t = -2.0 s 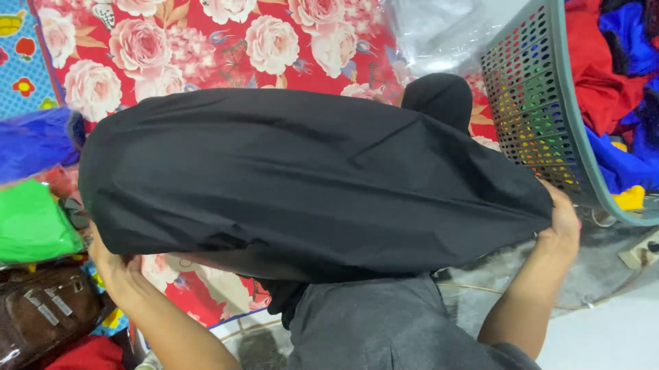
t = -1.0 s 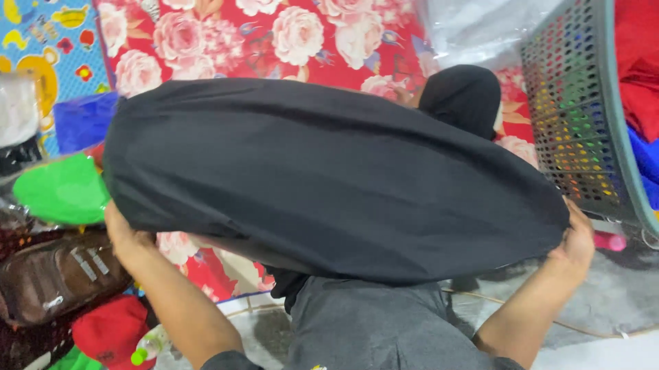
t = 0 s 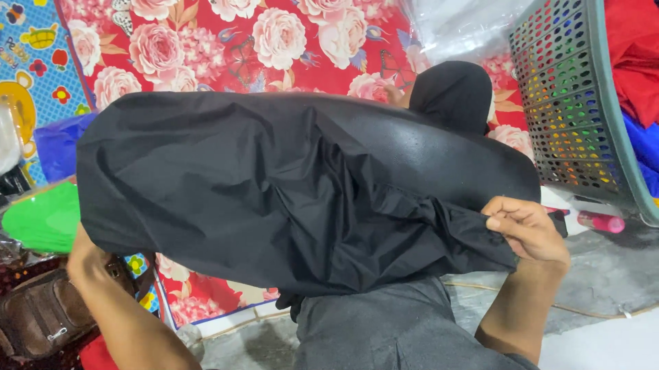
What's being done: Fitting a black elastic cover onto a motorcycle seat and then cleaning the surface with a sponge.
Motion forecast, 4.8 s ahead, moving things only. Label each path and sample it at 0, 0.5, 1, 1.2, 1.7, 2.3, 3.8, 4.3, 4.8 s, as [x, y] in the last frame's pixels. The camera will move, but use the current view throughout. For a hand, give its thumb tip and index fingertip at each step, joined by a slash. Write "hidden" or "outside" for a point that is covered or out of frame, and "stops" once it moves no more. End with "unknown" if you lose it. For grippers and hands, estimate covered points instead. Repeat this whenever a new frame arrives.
black elastic seat cover: [278, 195] [313, 185] [312, 176] [322, 215] [393, 199] [386, 182] [410, 182] [399, 176] [381, 175]
left hand: [99, 207]/[98, 207] [90, 210]/[91, 203] [199, 143]/[209, 129] [540, 177]/[526, 163] [626, 219]/[581, 215] [597, 181]/[567, 171] [595, 139]/[574, 131] [585, 143]/[564, 138] [555, 157]/[543, 153]
right hand: [492, 224]/[484, 222] [603, 164]/[595, 149] [582, 178]/[580, 180] [577, 193]/[568, 193] [562, 211]/[554, 203] [523, 250]/[525, 249] [548, 210]/[534, 193] [528, 204]/[508, 187] [513, 207]/[489, 192]

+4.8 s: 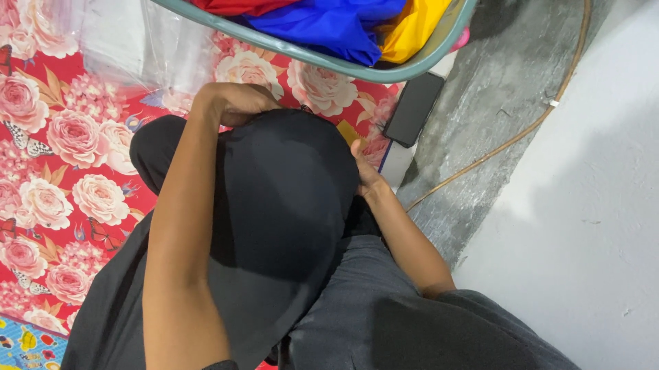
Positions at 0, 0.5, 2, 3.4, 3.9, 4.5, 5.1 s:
black elastic seat cover: [237, 257] [222, 271] [184, 310] stops
green scouring pad: [352, 156] [352, 156] [352, 156] [241, 184] [190, 212] [193, 210] [191, 228]
left hand: [289, 122]/[288, 120] [266, 115]/[265, 113] outside outside stops
right hand: [356, 142]/[333, 147] [325, 139]/[334, 143] [286, 136]/[283, 127] [207, 253]/[183, 261] [167, 279]/[148, 278] [172, 278]/[148, 283] [176, 290]/[149, 299]

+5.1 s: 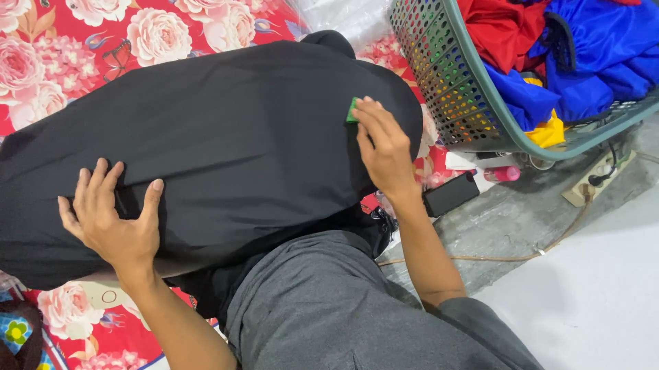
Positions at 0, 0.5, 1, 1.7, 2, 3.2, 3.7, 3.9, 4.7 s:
green scouring pad: [355, 110] [358, 117] [371, 87] [339, 101] [347, 87] [355, 89] [356, 78] [357, 86] [369, 101]
right hand: [359, 127]/[354, 110] [362, 132]/[358, 118] [376, 103]/[373, 89] [349, 113]/[342, 102] [353, 103]/[346, 96] [348, 108]/[338, 94] [353, 98]/[342, 84] [356, 102]/[344, 91] [374, 119]/[360, 111]

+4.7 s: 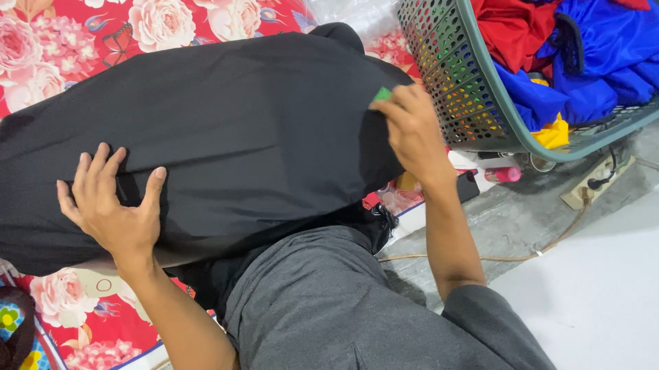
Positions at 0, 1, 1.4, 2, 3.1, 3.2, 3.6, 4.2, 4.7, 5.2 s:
green scouring pad: [382, 97] [380, 99] [389, 93] [380, 101] [390, 126] [379, 128] [390, 105] [384, 93] [373, 82] [366, 82]
right hand: [385, 115]/[372, 106] [376, 113]/[374, 105] [384, 104]/[384, 99] [378, 116]/[376, 110] [386, 139]/[388, 133] [375, 141]/[375, 136] [387, 117]/[387, 112] [380, 107]/[381, 101] [373, 90]/[374, 83] [368, 92]/[367, 85]

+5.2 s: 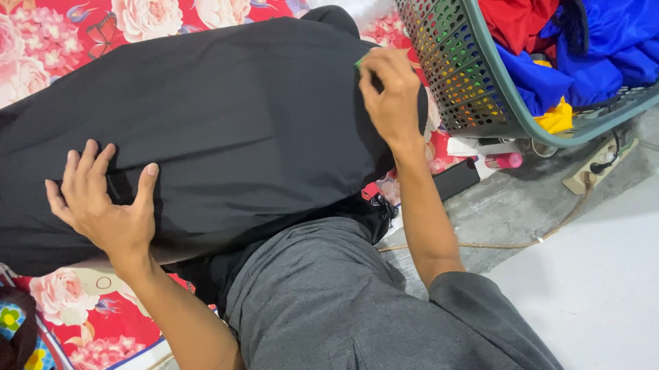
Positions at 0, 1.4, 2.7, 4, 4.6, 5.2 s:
green scouring pad: [360, 64] [557, 127] hidden hidden hidden hidden
yellow sponge: hidden [421, 163] hidden [249, 128] [257, 46] [336, 64]
left hand: [154, 164]/[113, 148] [437, 272]/[437, 250] [329, 256]/[349, 225] [317, 261]/[337, 227] stops
right hand: [363, 75]/[361, 68] [542, 131]/[566, 123] [416, 161]/[428, 146] [273, 130]/[255, 128] [274, 64]/[271, 43] [346, 81]/[346, 69]

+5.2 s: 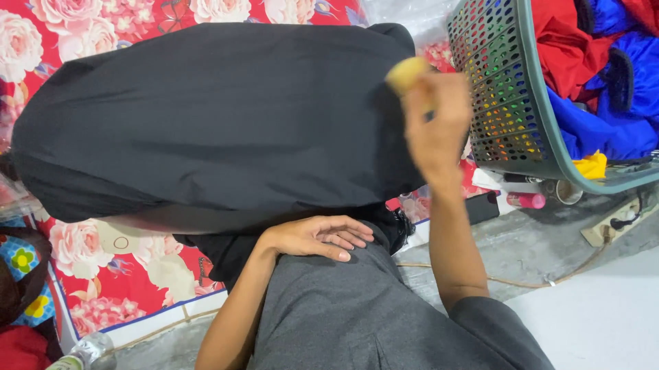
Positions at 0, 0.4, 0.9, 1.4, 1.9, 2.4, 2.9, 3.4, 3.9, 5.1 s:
green scouring pad: hidden hidden hidden hidden hidden hidden hidden [476, 163] [504, 145] [421, 167]
yellow sponge: [408, 76] [449, 84] [367, 82] [487, 123] [390, 110] [478, 160] [480, 165] [483, 172] [487, 181] hidden
left hand: [342, 258]/[366, 233] [346, 260]/[369, 233] [347, 260]/[371, 232] [353, 256]/[376, 231] [352, 254]/[376, 227] [355, 256]/[378, 229] [356, 256]/[380, 229] [354, 257]/[378, 230] [353, 261]/[377, 236] [409, 171]/[409, 148]
right hand: [413, 94]/[419, 83] [453, 100]/[455, 93] [375, 88]/[370, 84] [500, 130]/[492, 123] [394, 122]/[395, 115] [485, 169]/[485, 164] [446, 171]/[452, 162] [469, 167]/[476, 167] [505, 154]/[520, 134] [440, 167]/[444, 167]

